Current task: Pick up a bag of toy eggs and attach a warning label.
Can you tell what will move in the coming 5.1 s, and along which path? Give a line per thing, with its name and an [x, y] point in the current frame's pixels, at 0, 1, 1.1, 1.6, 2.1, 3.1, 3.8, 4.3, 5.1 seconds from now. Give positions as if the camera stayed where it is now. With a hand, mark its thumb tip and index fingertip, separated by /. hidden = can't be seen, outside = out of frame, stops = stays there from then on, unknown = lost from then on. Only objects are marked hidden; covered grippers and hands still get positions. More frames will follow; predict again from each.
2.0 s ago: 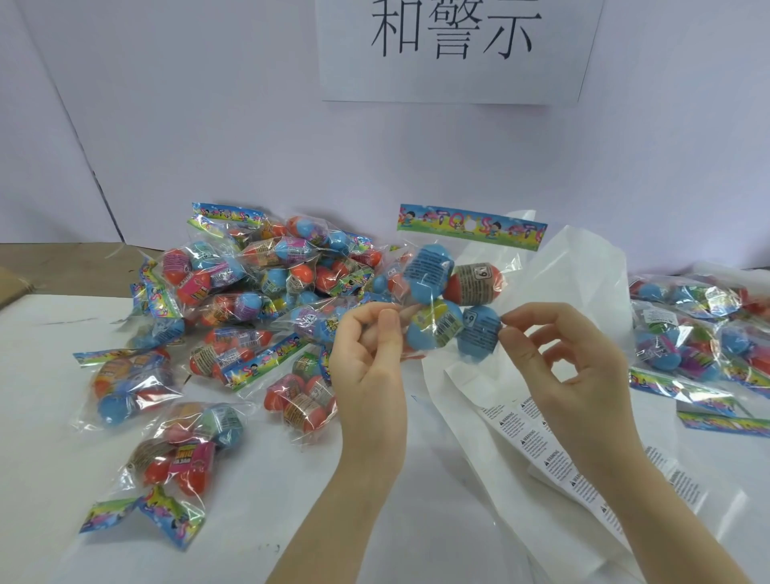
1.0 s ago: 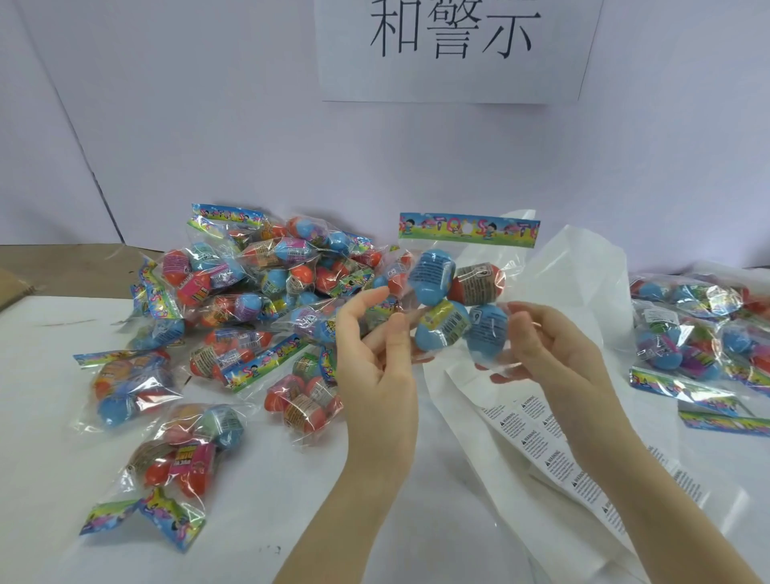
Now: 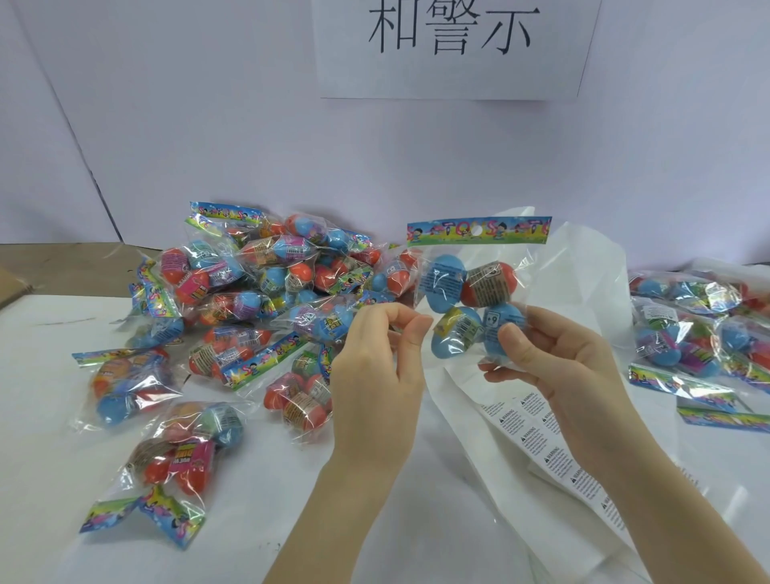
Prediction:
clear bag of toy eggs, three blue and one red: [473, 296] [458, 291] [441, 283] [457, 300] [481, 318] [425, 286] [472, 341] [417, 308] [418, 316]
long white backing sheet of warning labels: [544, 431] [544, 431] [544, 431] [544, 431] [544, 431] [544, 431] [539, 426] [516, 383] [492, 397]
small white warning label: hidden hidden hidden hidden hidden hidden hidden [451, 351] [466, 358]
left hand: [425, 314]/[422, 321] [484, 328]/[483, 316] [480, 319]/[465, 312] [474, 320]/[458, 318] [495, 326]/[469, 362] [443, 338]/[452, 307] [502, 403]/[506, 369] [431, 321]/[445, 298] [421, 312]/[455, 297]
right hand: [502, 335]/[480, 310] [452, 351]/[467, 310] [430, 374]/[444, 328] [462, 371]/[456, 337] [459, 378]/[463, 335] [543, 314]/[563, 295] [521, 338]/[581, 259] [514, 315]/[561, 262] [477, 335]/[467, 319]

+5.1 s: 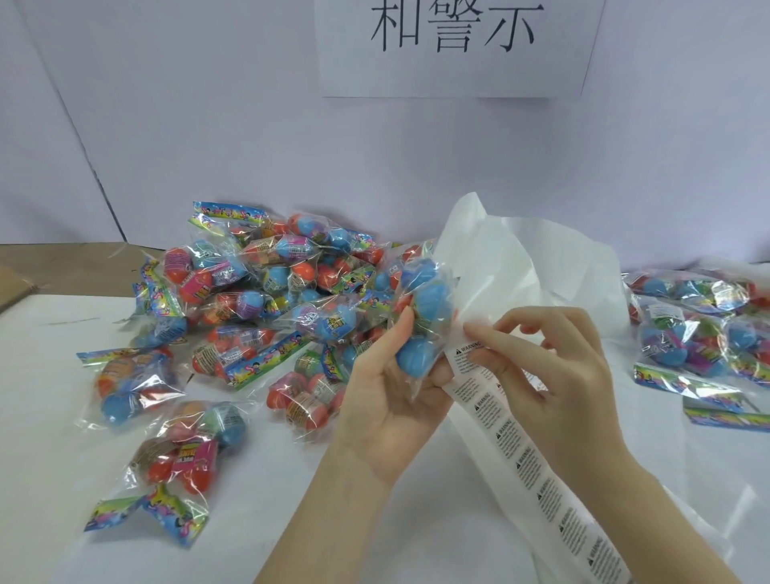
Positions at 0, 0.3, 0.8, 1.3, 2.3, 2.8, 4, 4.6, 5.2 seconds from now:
clear bag of toy eggs, three blue and one red: [421, 315] [421, 316] [430, 319] [431, 319] [420, 308] [399, 293] [467, 323] [441, 314] [431, 314]
small white warning label: [469, 358] [469, 359] [473, 359] [475, 360] hidden hidden [552, 296] [564, 269] [542, 326]
left hand: [424, 311]/[459, 296] [419, 310]/[456, 303] [431, 314]/[463, 307] [433, 311]/[465, 304] [432, 317]/[446, 292] [456, 322]/[430, 289] [501, 368]/[492, 337] [489, 355]/[476, 349] [459, 349]/[457, 332]
right hand: [480, 335]/[471, 319] [478, 338]/[470, 329] [481, 341]/[479, 333] [483, 337]/[485, 337] [459, 368]/[482, 343] [442, 395]/[478, 344] [488, 350]/[536, 303] [509, 330]/[563, 286] [539, 353]/[540, 333]

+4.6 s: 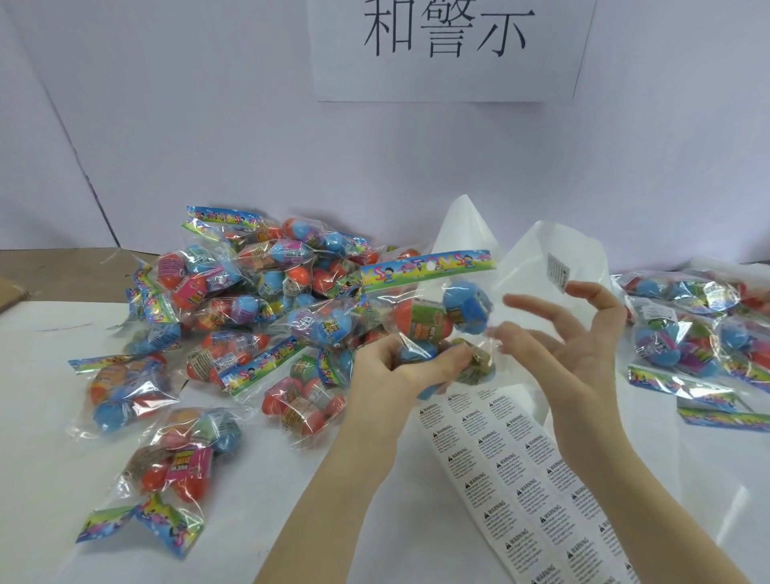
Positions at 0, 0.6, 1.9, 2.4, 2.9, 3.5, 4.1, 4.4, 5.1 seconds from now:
clear bag of toy eggs, three blue and one red: [436, 318] [426, 317] [427, 315] [426, 313] [441, 307] [442, 312] [438, 310] [434, 305] [508, 274]
small white warning label: [557, 272] [537, 329] [479, 352] [479, 348] [505, 343] [487, 357] [483, 357] [475, 352] [542, 311]
left hand: [484, 359]/[471, 353] [454, 353]/[452, 335] [449, 349]/[449, 349] [447, 347]/[448, 343] [477, 352]/[469, 334] [473, 351]/[457, 350] [466, 351]/[453, 352] [466, 346]/[450, 347] [443, 314]/[431, 298]
right hand: [504, 333]/[557, 289] [534, 356]/[534, 336] [467, 353]/[478, 343] [474, 352]/[477, 335] [457, 340]/[459, 332] [495, 328]/[457, 371] [495, 326]/[458, 368] [472, 342]/[451, 360] [565, 296]/[527, 310]

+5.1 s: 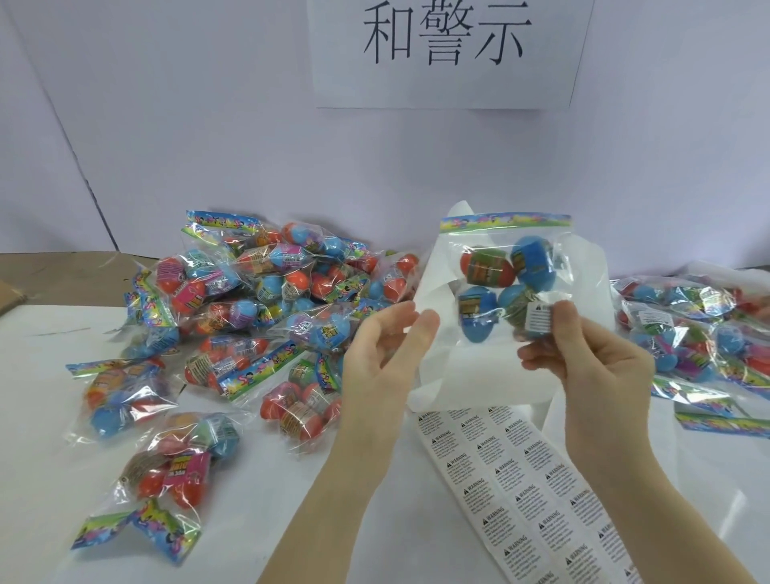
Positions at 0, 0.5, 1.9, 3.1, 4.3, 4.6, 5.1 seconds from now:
clear bag of toy eggs, three blue and one red: [505, 279] [414, 293] [491, 328] [704, 382] stops
clear bag of toy eggs, three red and one blue: [292, 399] [292, 399] [292, 399] [301, 357] [407, 363] [470, 334] [478, 366]
left hand: [442, 319]/[430, 304] [474, 325]/[462, 320] [440, 327]/[442, 335] [320, 364]/[324, 323] [393, 345]/[386, 272] [468, 346]/[433, 311] [507, 380]/[479, 353]
right hand: [562, 302]/[525, 316] [450, 376]/[454, 323] [508, 333]/[499, 344] [423, 448]/[435, 450] [438, 395]/[416, 386] [463, 376]/[449, 360] [493, 354]/[475, 352]

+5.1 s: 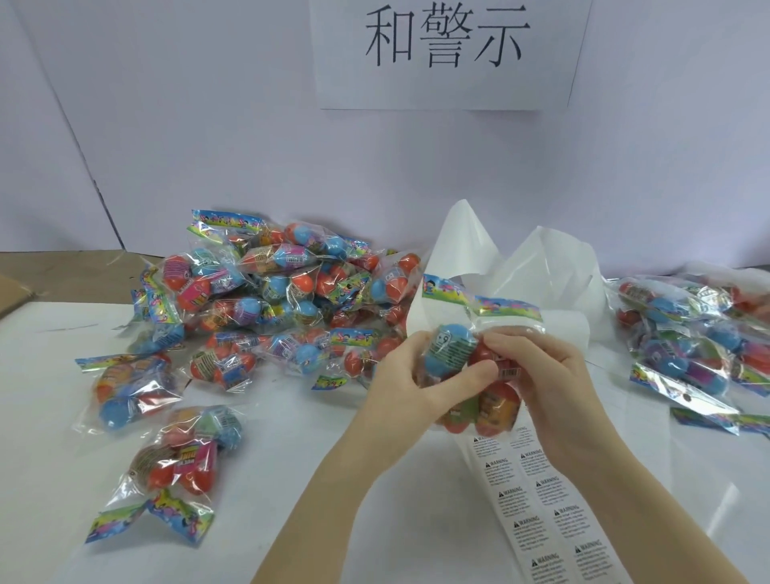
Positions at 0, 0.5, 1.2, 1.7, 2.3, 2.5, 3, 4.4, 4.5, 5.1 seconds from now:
clear bag of toy eggs, three red and one blue: [475, 359] [479, 366] [455, 317] [462, 340] [493, 349] [499, 343] [457, 308] [420, 295] [421, 296] [412, 289]
left hand: [503, 373]/[477, 348] [486, 369]/[475, 355] [469, 359]/[452, 327] [460, 356]/[458, 363] [482, 366]/[472, 350] [473, 354]/[476, 372] [420, 307]/[442, 347] [435, 323]/[433, 320] [436, 322]/[433, 319] [430, 316]/[431, 314]
right hand: [489, 348]/[473, 346] [518, 312]/[483, 325] [457, 383]/[447, 353] [451, 364]/[439, 351] [484, 363]/[469, 337] [485, 356]/[473, 333] [481, 340]/[449, 337] [486, 339]/[482, 315] [487, 337]/[482, 320] [508, 323]/[483, 335]

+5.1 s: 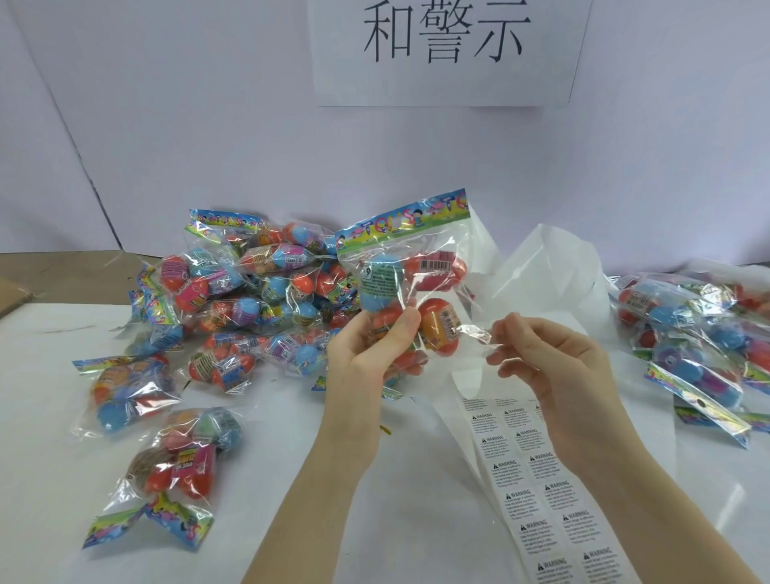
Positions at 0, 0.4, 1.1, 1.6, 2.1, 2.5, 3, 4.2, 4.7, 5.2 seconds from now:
clear bag of toy eggs, three red and one blue: [413, 289] [467, 300] [492, 290] [492, 289] [486, 291] [440, 277] [439, 280] [389, 298] [385, 301] [428, 316]
long white backing sheet of warning labels: [517, 415] [517, 415] [517, 415] [517, 415] [517, 415] [517, 415] [517, 415] [517, 415] [517, 415] [518, 397]
left hand: [430, 315]/[431, 314] [441, 310]/[472, 321] [438, 328]/[459, 330] [427, 308]/[443, 330] [435, 309]/[440, 321] [401, 310]/[414, 320] [388, 307]/[407, 322] [467, 355]/[440, 307] [440, 338]/[421, 310] [466, 358]/[467, 337]
right hand: [510, 323]/[485, 335] [454, 366]/[455, 337] [514, 340]/[474, 330] [519, 340]/[477, 333] [479, 348]/[473, 340] [521, 314]/[481, 303] [508, 317]/[492, 318] [535, 294]/[522, 307] [500, 426]/[539, 290] [524, 335]/[552, 270]

